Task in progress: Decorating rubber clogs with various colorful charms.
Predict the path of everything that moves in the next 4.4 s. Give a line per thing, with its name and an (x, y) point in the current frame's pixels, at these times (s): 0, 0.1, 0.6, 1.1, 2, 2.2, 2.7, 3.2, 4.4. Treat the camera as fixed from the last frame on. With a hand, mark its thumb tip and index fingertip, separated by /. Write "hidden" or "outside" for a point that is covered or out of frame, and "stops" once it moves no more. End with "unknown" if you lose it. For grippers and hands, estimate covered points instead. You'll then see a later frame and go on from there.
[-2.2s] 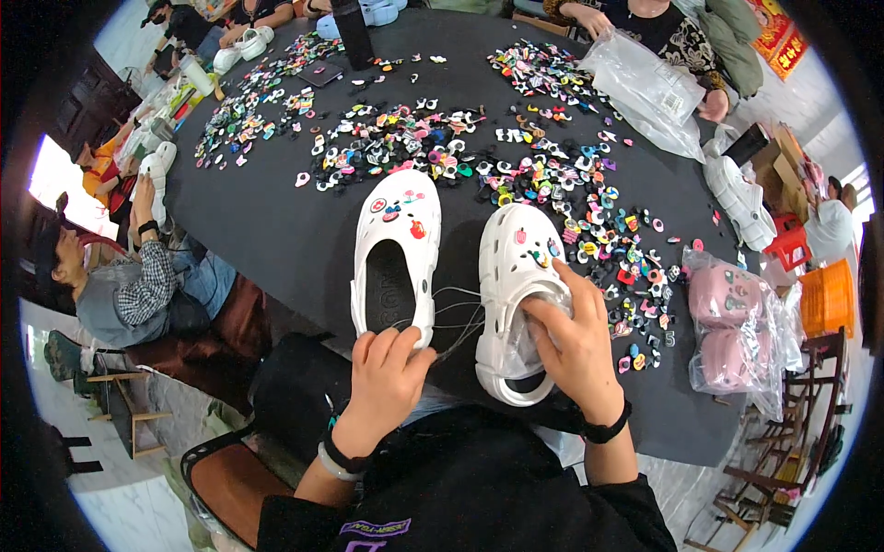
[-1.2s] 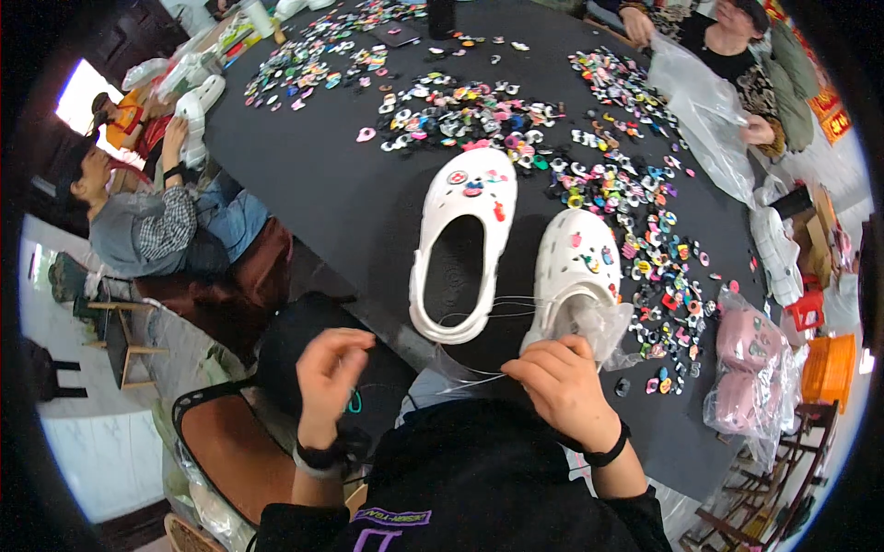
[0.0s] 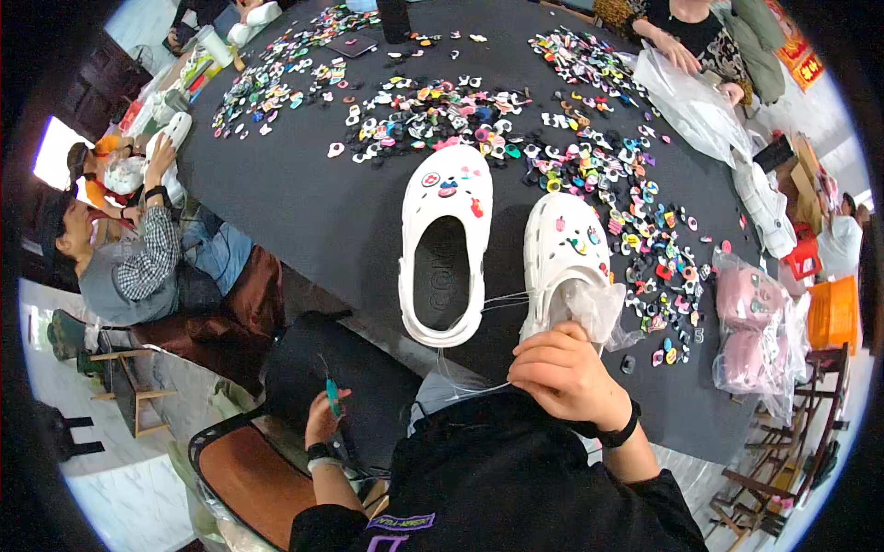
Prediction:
teal-handled scissors: (331, 391) (326, 399) (397, 437) (416, 427) (403, 423) (400, 423) (416, 414) (398, 421) (403, 410)
thin white string: (486, 386) (482, 392) (487, 411) (493, 415) (497, 411) (496, 411) (496, 411) (501, 413) (511, 426)
left hand: (334, 398)/(339, 394) (329, 404)/(337, 392) (393, 469)/(420, 423) (410, 466)/(443, 415) (401, 463)/(427, 418) (398, 462)/(422, 419) (426, 448)/(439, 410) (413, 445)/(414, 423) (422, 425)/(426, 406)
right hand: (517, 382)/(515, 377) (515, 389)/(512, 385) (520, 412)/(513, 410) (525, 416)/(514, 414) (525, 421)/(521, 416) (526, 419)/(521, 415) (523, 420)/(519, 416) (525, 417)/(523, 414) (536, 419)/(527, 418)

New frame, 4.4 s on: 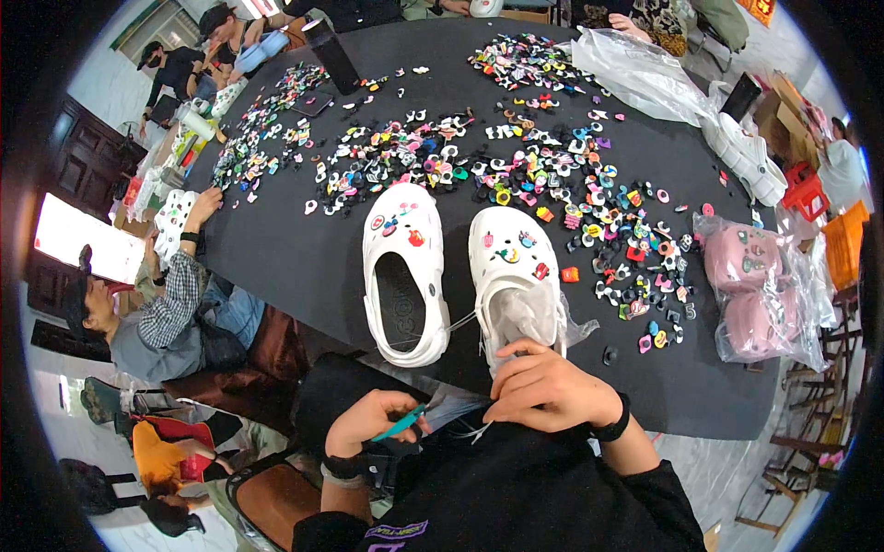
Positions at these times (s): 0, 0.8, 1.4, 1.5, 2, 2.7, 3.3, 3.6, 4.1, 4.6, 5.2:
teal-handled scissors: (402, 424) (382, 429) (383, 432) stops
thin white string: (481, 428) (455, 422) (453, 433) (450, 434) (457, 463) (442, 462) (481, 458) (642, 421) hidden hidden hidden
left hand: (419, 436)/(424, 419) (380, 434)/(375, 434) (465, 342)/(453, 293) (479, 331)/(474, 288) (476, 346)/(467, 320) (434, 363)/(424, 322) (389, 404)/(381, 394) (434, 416)/(439, 406) (434, 279)/(438, 249) (515, 261)/(528, 220) (438, 250)/(448, 219)
right hand: (505, 421)/(495, 420) (480, 430)/(470, 422) (477, 434)/(463, 425) (475, 433)/(462, 426) (479, 460)/(467, 456) (468, 463)/(455, 460) (517, 473)/(505, 476) (678, 454)/(664, 450) outside (464, 537)/(462, 540) (488, 531)/(486, 530)

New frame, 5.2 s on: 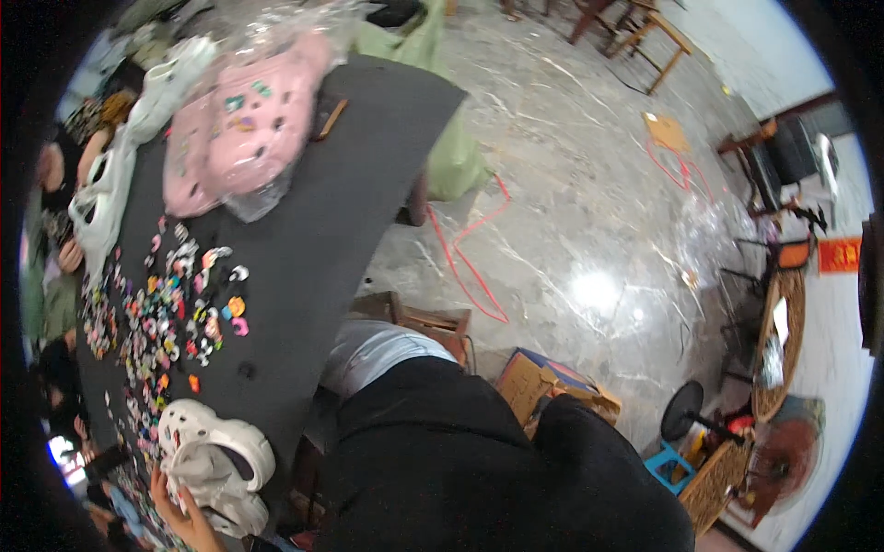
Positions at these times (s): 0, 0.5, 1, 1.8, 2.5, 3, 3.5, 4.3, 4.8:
white clog with cherry and red cross charms: (221, 513) (221, 513) (221, 513) (194, 491) (196, 490) (185, 487) (183, 465) stops
white clog with popsicle charm and plastic stuffing: (215, 447) (215, 447) (215, 447) (211, 442) (210, 456) (241, 519) (231, 506) (223, 507) (218, 507)
left hand: (178, 488)/(162, 474) (203, 506)/(183, 497) (229, 531)/(219, 527) (236, 489)/(202, 498) (234, 494)/(221, 485) (224, 531)/(214, 517) (199, 500)/(177, 481) (201, 517)/(207, 506) (217, 519)/(194, 521)
right hand: (556, 397)/(556, 396) (556, 339)/(558, 336) (577, 276)/(580, 271) (284, 450)/(225, 420) (252, 475)/(207, 418) (241, 454)/(223, 450) (252, 449)/(237, 447) unknown

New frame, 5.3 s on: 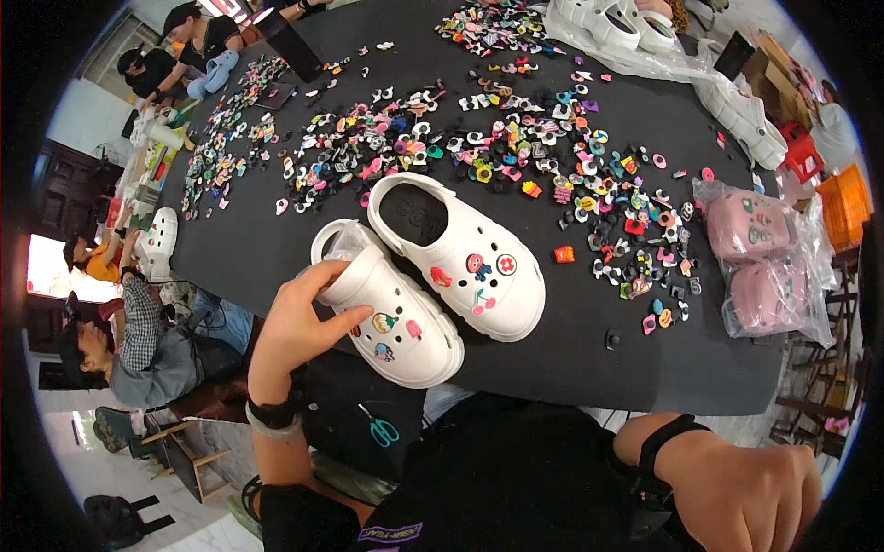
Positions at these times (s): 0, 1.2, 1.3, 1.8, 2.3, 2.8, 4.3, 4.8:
white clog with popsicle charm and plastic stuffing: (391, 308) (389, 306) (389, 308) (387, 310) (425, 335) (434, 335) (443, 337) (444, 336)
green and yellow cupcake charm: (384, 323) (384, 323) (384, 323) (384, 323) (384, 323) (384, 323) (557, 332) (579, 294)
left hand: (363, 307)/(352, 269) (380, 301)/(378, 286) (381, 297)/(379, 285) (366, 297)/(363, 282) (414, 336)/(412, 321) (438, 344)/(443, 315) (408, 361)/(390, 348) (417, 358)/(416, 342)

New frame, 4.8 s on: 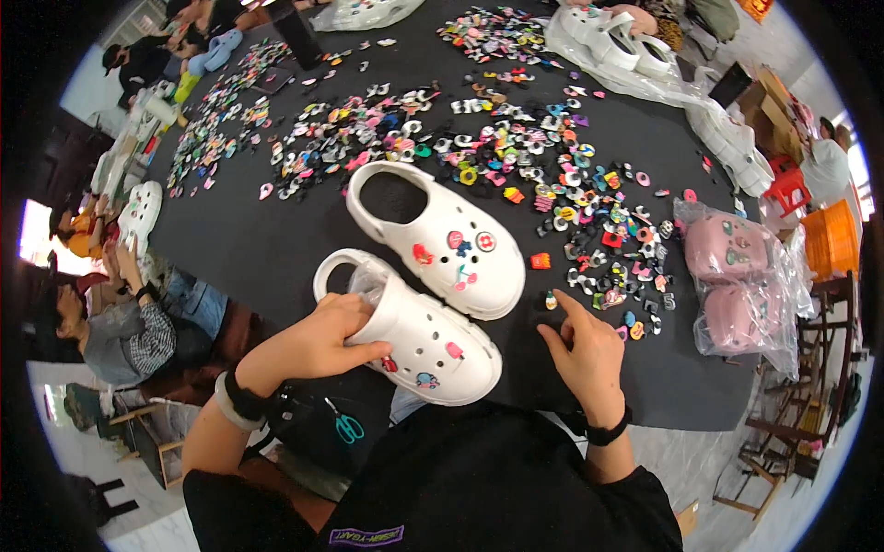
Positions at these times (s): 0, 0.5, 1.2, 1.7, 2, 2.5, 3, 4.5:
white clog with popsicle charm and plastic stuffing: (414, 333) (397, 315) (398, 315) (384, 341) stops
red car charm: (388, 363) (388, 363) (389, 350) (413, 344) (411, 343) (412, 354) (402, 368) (402, 343)
left hand: (386, 352)/(386, 337) (395, 343)/(401, 328) (395, 340)/(404, 317) (364, 365)/(353, 330) (366, 355)/(363, 326) (398, 361)/(397, 355) (398, 375)/(390, 349) (395, 360)/(387, 342)
right hand: (546, 330)/(558, 300) (393, 389)/(417, 371) (406, 365)/(423, 359) (427, 354)/(431, 339) (420, 355)/(419, 339) (406, 368)/(406, 352) (404, 378)/(403, 363) (398, 343)/(406, 344)

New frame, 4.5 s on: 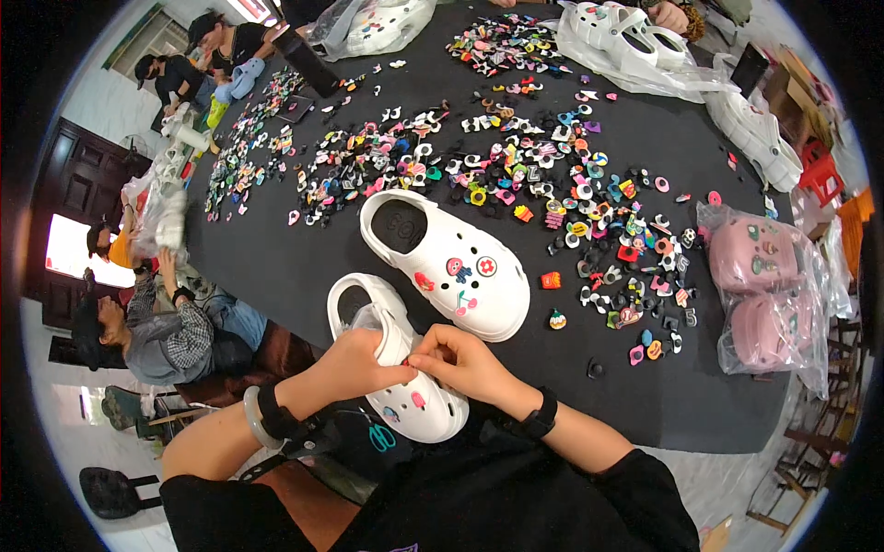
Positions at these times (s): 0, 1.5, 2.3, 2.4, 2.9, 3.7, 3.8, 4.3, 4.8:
white clog with popsicle charm and plastic stuffing: (401, 360) (394, 362) (374, 296) (378, 294) (387, 318) (404, 357) stops
left hand: (408, 376)/(403, 359) (398, 379)/(394, 362) (378, 361)/(373, 337) (379, 361)/(374, 334) (370, 352)/(360, 325) (405, 364)/(395, 354) (404, 369)/(390, 357) (408, 372)/(407, 365) (413, 364)/(410, 355)
right hand: (411, 361)/(420, 362) (398, 365)/(398, 359) (377, 347)/(376, 339) (377, 348)/(376, 339) (370, 343)/(372, 332) (409, 357)/(408, 345) (411, 360)/(411, 352) (416, 362)/(417, 357) (423, 360)/(424, 354)

